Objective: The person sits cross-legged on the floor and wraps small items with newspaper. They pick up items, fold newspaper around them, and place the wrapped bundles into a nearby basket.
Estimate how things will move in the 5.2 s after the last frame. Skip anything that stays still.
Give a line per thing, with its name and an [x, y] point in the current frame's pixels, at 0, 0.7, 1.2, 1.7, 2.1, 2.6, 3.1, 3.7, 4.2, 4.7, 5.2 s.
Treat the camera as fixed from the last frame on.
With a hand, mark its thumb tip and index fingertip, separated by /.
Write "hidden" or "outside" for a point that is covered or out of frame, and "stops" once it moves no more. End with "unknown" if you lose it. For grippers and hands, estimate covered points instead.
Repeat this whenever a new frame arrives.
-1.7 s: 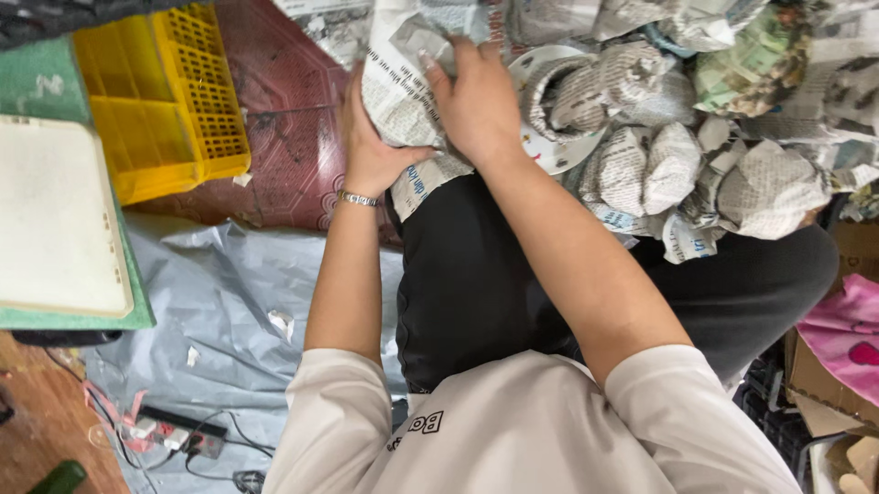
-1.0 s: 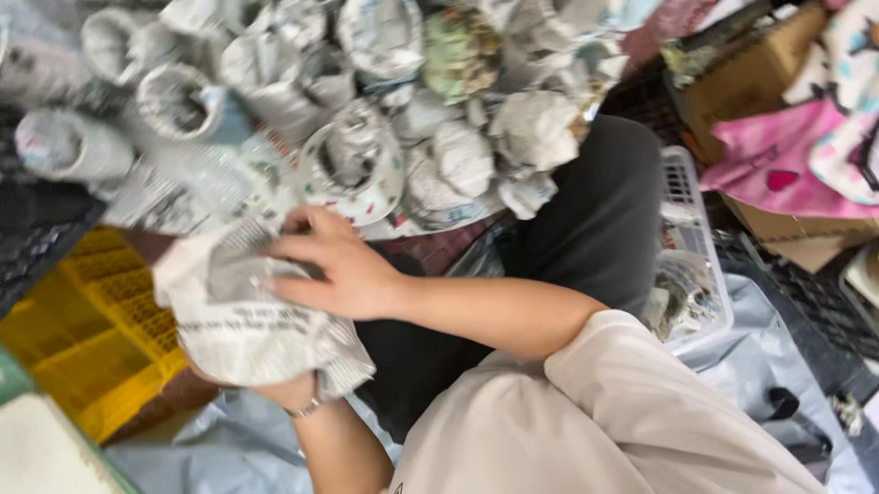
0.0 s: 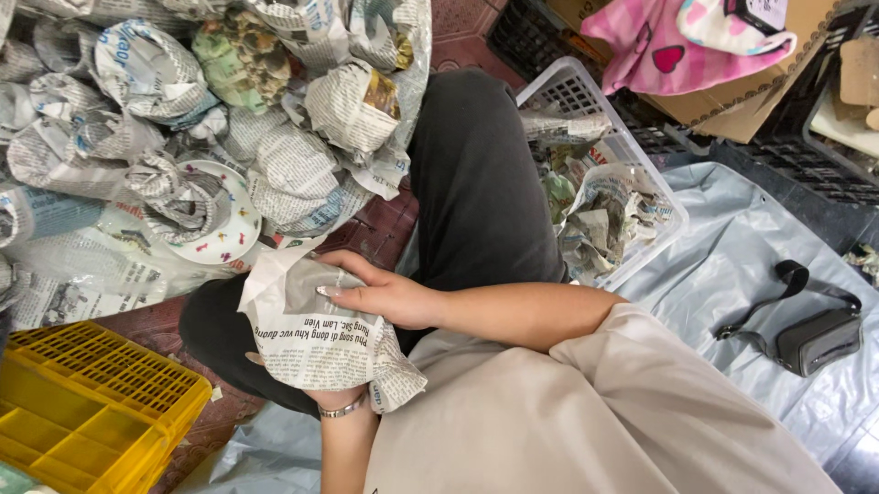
small item wrapped in newspaper: [323, 327] [332, 287] [324, 285] [315, 291] [322, 289] [332, 270] [357, 263] [371, 279] [365, 276] [391, 299] [418, 325]
left hand: [301, 345]/[324, 303] [273, 340]/[291, 300] [289, 319]/[316, 272] [266, 329]/[280, 271] [277, 321]/[287, 270] [283, 335]/[339, 280] [303, 327]/[287, 260] [313, 266]/[322, 243] [322, 275]/[320, 276] [395, 319]/[354, 276] [418, 322]/[395, 292]
right hand: [335, 297]/[312, 265] [352, 276]/[344, 235] [353, 297]/[358, 248] [348, 294]/[346, 255] [357, 285]/[350, 246] [363, 294]/[361, 249] [385, 275]/[378, 234] [392, 283]/[379, 240] [398, 296]/[370, 256] [407, 312]/[375, 278] [424, 317]/[384, 276]

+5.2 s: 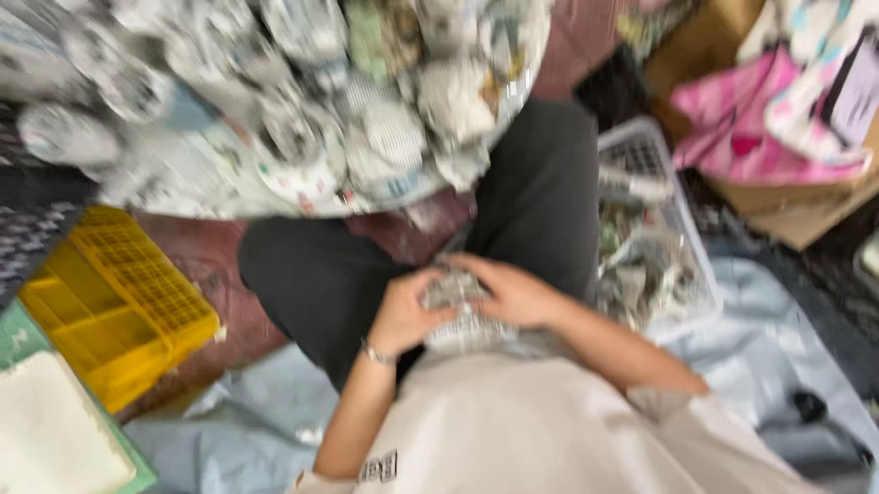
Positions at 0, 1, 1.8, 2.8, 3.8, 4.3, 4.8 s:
small item wrapped in newspaper: [460, 309] [445, 239] [436, 172] [313, 295] [325, 313] [320, 319] [313, 295]
left hand: [461, 306]/[448, 273] [409, 273]/[386, 236] [454, 231]/[423, 199] [212, 339]/[258, 244] [355, 361]/[309, 305] [354, 356]/[308, 306] [331, 333]/[304, 292]
right hand: [468, 303]/[446, 254] [473, 228]/[475, 202] [463, 182]/[421, 179] [359, 298]/[344, 275] [372, 341]/[344, 321] [349, 345]/[321, 327] [611, 208]/[618, 198]

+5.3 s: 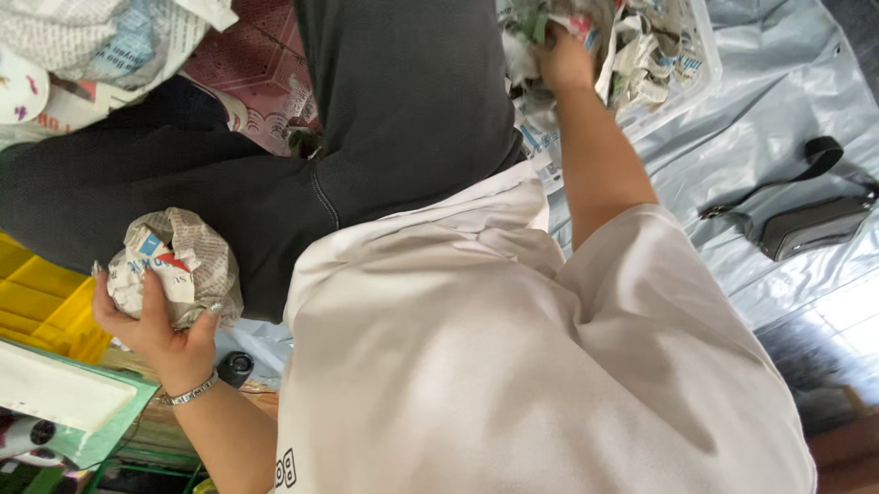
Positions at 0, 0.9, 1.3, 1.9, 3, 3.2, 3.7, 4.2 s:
bunch of crumpled newspaper scraps: [604, 52] [575, 72] [581, 68] [590, 61] [578, 68] [570, 64] [569, 76] [566, 80]
left hand: [218, 301]/[155, 274] [213, 307]/[141, 274] [206, 302]/[140, 275] [201, 297]/[136, 270] [212, 294]/[145, 267] [214, 297]/[145, 270] [224, 302]/[151, 269] [226, 296]/[159, 275]
right hand: [537, 47]/[556, 22] [502, 31]/[510, 21] unknown

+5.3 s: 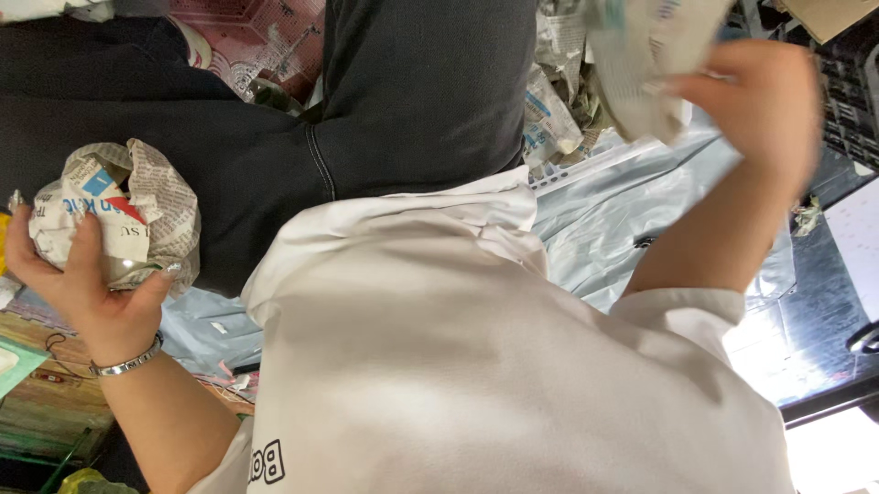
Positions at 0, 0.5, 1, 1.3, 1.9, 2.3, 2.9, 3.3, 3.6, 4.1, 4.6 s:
small item wrapped in newspaper: [115, 217] [124, 212] [118, 224] [115, 213] [107, 198] stops
bunch of crumpled newspaper scraps: [563, 89] [563, 89] [563, 89] [633, 26] [635, 40] [626, 48] [611, 48] [615, 43] [639, 34] [649, 50] [647, 45]
left hand: [178, 266]/[96, 224] [183, 267]/[103, 226] [185, 269]/[96, 226] [179, 263]/[80, 218] [159, 251]/[65, 206] [166, 248]/[75, 205] stops
right hand: [666, 86]/[697, 78] [727, 22]/[728, 16] unknown

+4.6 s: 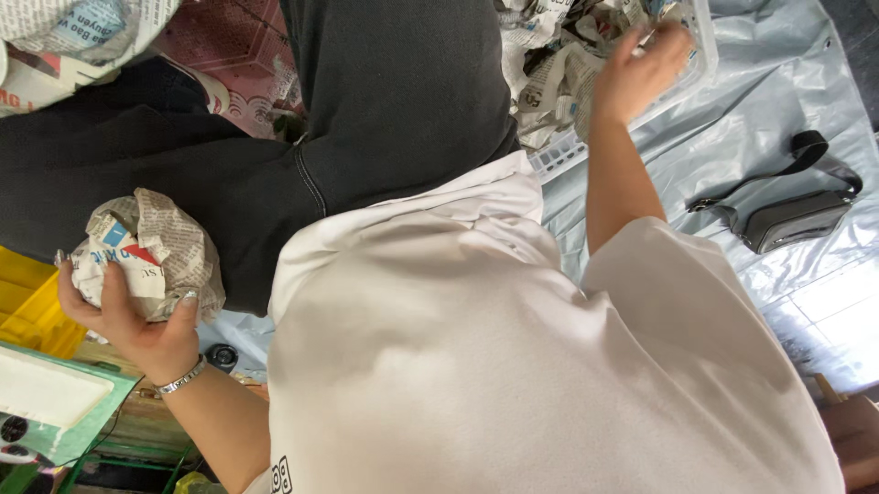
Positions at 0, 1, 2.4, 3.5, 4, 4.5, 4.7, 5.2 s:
bunch of crumpled newspaper scraps: [577, 66] [554, 41] hidden [553, 54] [572, 53] [560, 50] [555, 49] [543, 56]
right hand: [629, 30]/[653, 24] outside unknown

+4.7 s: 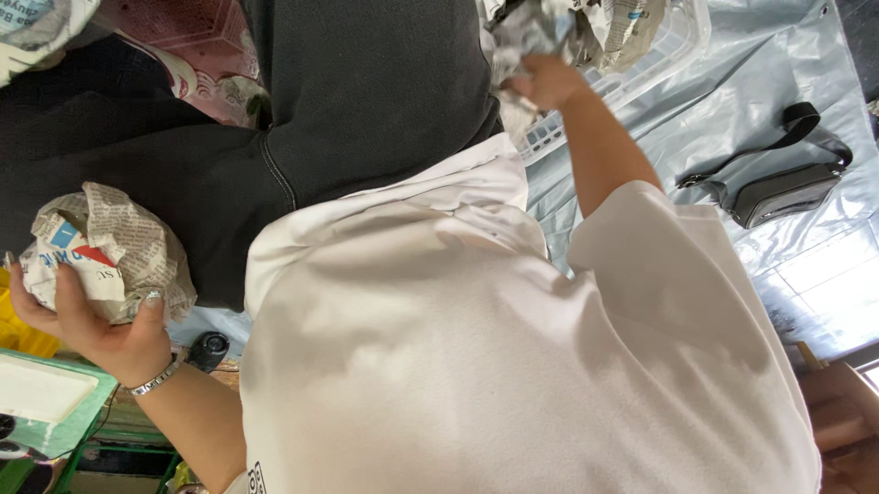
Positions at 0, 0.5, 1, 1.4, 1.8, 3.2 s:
bunch of crumpled newspaper scraps: [556, 41] [544, 47] [557, 36] [546, 55] [546, 56] [527, 74]
left hand: [165, 289]/[72, 266] [159, 289]/[69, 269] [160, 290]/[70, 268] [158, 292]/[67, 268] [164, 288]/[73, 266] [146, 286]/[56, 263]
right hand: [508, 81]/[526, 57] [559, 74]/[574, 17] [520, 100]/[516, 62] [562, 47]/[567, 38] [549, 17]/[573, 6] [560, 31]/[580, 28]

